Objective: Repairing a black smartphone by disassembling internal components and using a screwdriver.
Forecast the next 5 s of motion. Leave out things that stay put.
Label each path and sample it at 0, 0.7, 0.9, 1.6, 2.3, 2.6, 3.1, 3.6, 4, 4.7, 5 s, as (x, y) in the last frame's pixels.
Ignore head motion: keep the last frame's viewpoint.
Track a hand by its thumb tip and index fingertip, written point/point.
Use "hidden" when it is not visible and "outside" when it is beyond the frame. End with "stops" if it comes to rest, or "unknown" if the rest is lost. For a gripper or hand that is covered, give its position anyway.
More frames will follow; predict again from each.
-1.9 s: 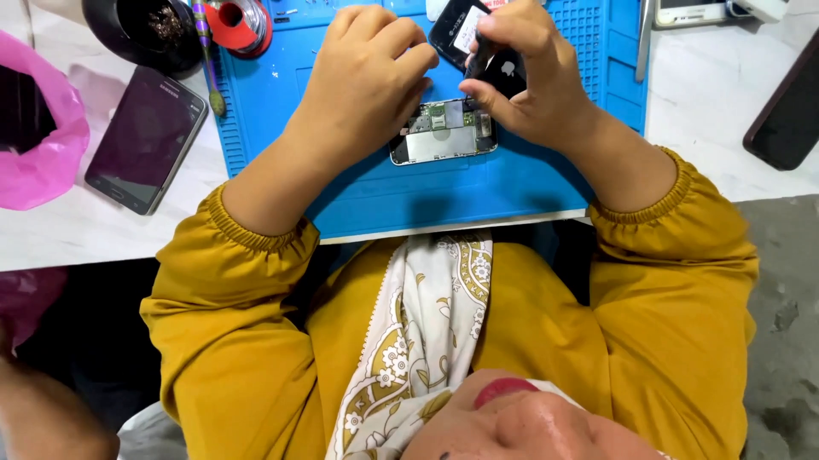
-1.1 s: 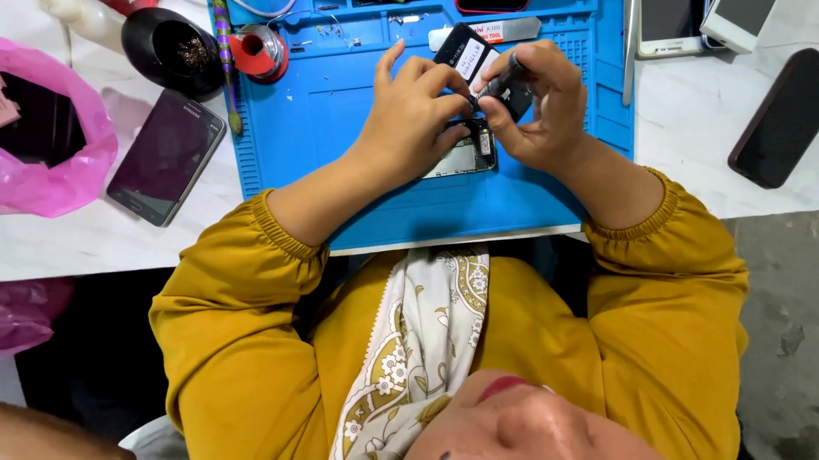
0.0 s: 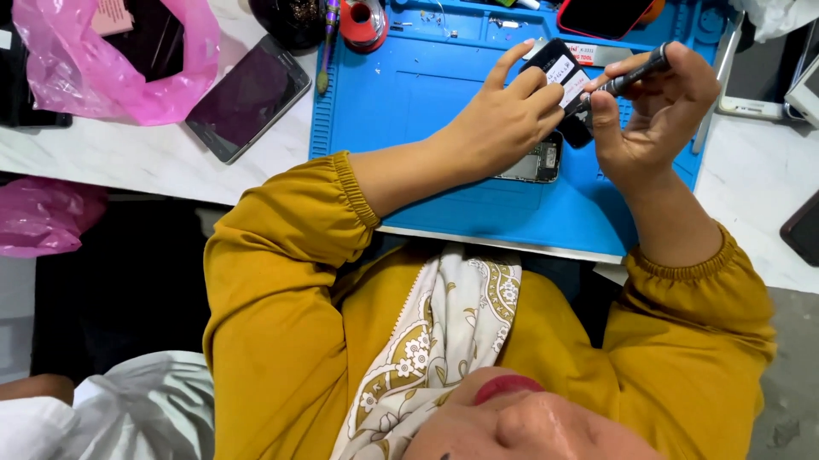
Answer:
dark precision screwdriver: (617, 84) (624, 78) (621, 78) (615, 77) (615, 78) (609, 81) (611, 79) (574, 119) (556, 126) stops
left hand: (550, 105)/(549, 107) (542, 112)/(542, 114) (544, 116)/(545, 113) (556, 111)/(546, 123) (558, 117)/(552, 120) (558, 116)/(556, 116) (485, 76)/(474, 91) (457, 81)/(454, 98) (450, 88)/(450, 95) stops
right hand: (601, 97)/(670, 56) (605, 96)/(671, 57) (603, 94)/(665, 55) (593, 95)/(653, 53) (591, 98)/(649, 59) (589, 99)/(642, 61) (587, 95)/(674, 26) (552, 121)/outside (535, 129)/outside (539, 133)/outside (539, 132)/outside

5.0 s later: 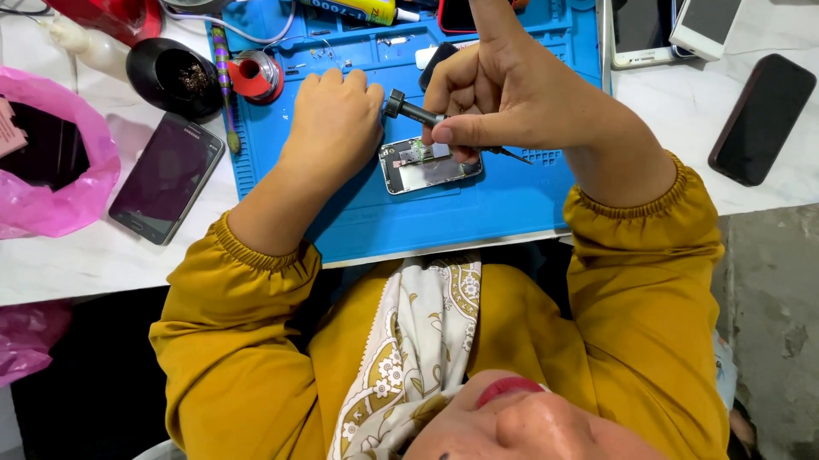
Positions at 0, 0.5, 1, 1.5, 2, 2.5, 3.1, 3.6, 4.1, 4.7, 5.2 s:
dark precision screwdriver: (449, 129) (430, 113) (437, 98) (430, 107) (427, 109) (429, 100) (419, 120) (419, 102) (417, 113) (405, 109) (414, 118)
left hand: (365, 111)/(364, 114) (361, 113)/(359, 113) (362, 79)/(366, 74) (413, 127)/(423, 99) (417, 129)/(419, 102) (423, 123)/(425, 92) (414, 136)/(421, 83) (411, 121)/(419, 95) (429, 129)/(435, 81) (397, 126)/(392, 118) (404, 137)/(402, 133)
right hand: (434, 134)/outside (431, 138)/outside (436, 102)/(449, 68) (413, 126)/(432, 103) (412, 128)/(430, 106) (412, 119)/(437, 96) (414, 131)/(420, 120) (421, 113)/(424, 100) (420, 123)/(422, 110) (414, 123)/(409, 95) (402, 134)/(421, 99)

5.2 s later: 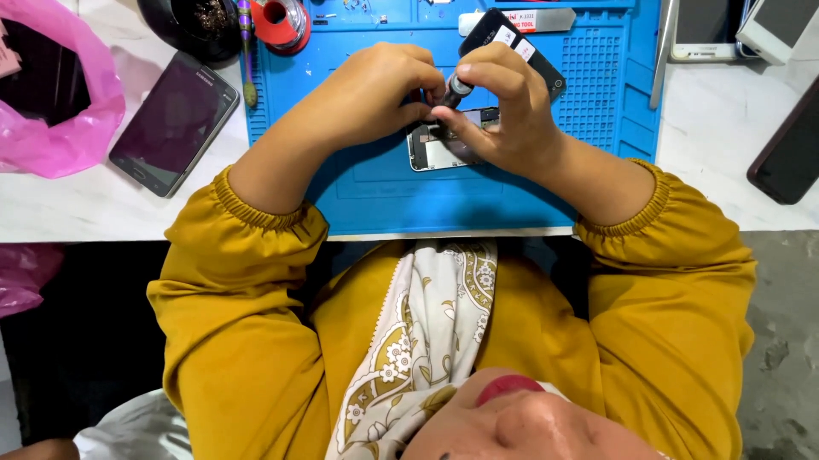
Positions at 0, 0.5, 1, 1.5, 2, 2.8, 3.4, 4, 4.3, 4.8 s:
dark precision screwdriver: (452, 95) (453, 86) (458, 75) (473, 75) (543, 42) (540, 29) (522, 31) (516, 41) (515, 37) (525, 40)
left hand: (432, 113)/(431, 108) (436, 119)/(431, 104) (434, 117)/(429, 105) (434, 114)/(432, 110) (454, 97)/(442, 117) (442, 98)/(445, 134) (446, 99)/(449, 136) (443, 101)/(464, 100) (453, 96)/(465, 95) (439, 40)/(435, 62)
right hand: (434, 111)/(464, 75) (458, 97)/(461, 59) (448, 93)/(464, 36) (464, 88)/(484, 42) (536, 53)/outside (527, 40)/outside (506, 49)/outside (506, 52)/outside (505, 50)/outside (511, 55)/outside

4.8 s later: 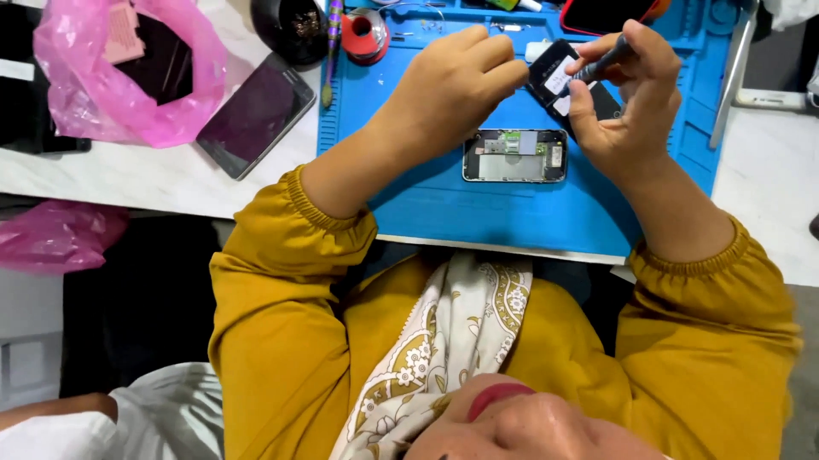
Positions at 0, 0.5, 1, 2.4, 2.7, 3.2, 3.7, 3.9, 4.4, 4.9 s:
left hand: (510, 63)/(504, 82) (495, 125)/(526, 119) (486, 120)/(516, 120) (502, 124)/(515, 126) (508, 126)/(516, 123) (506, 123)/(515, 124) (509, 124)/(513, 129) (504, 124)/(514, 130) stops
right hand: (576, 82)/(626, 35) (572, 85)/(625, 41) (573, 86)/(620, 47) (571, 86)/(611, 46) stops

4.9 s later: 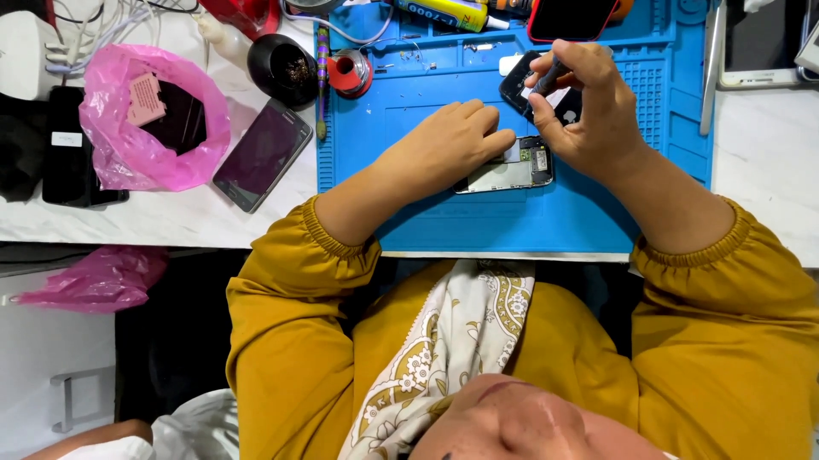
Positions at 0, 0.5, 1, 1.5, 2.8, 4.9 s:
left hand: (485, 141)/(489, 143) (497, 139)/(489, 145) (512, 147)/(494, 148) (474, 130)/(467, 146) (482, 131)/(474, 140) (469, 138)/(469, 149)
right hand: (533, 97)/(556, 54) (532, 93)/(552, 55) (534, 93)/(556, 56) (534, 94)/(553, 59) (534, 91)/(554, 55) (593, 24)/(594, 23)

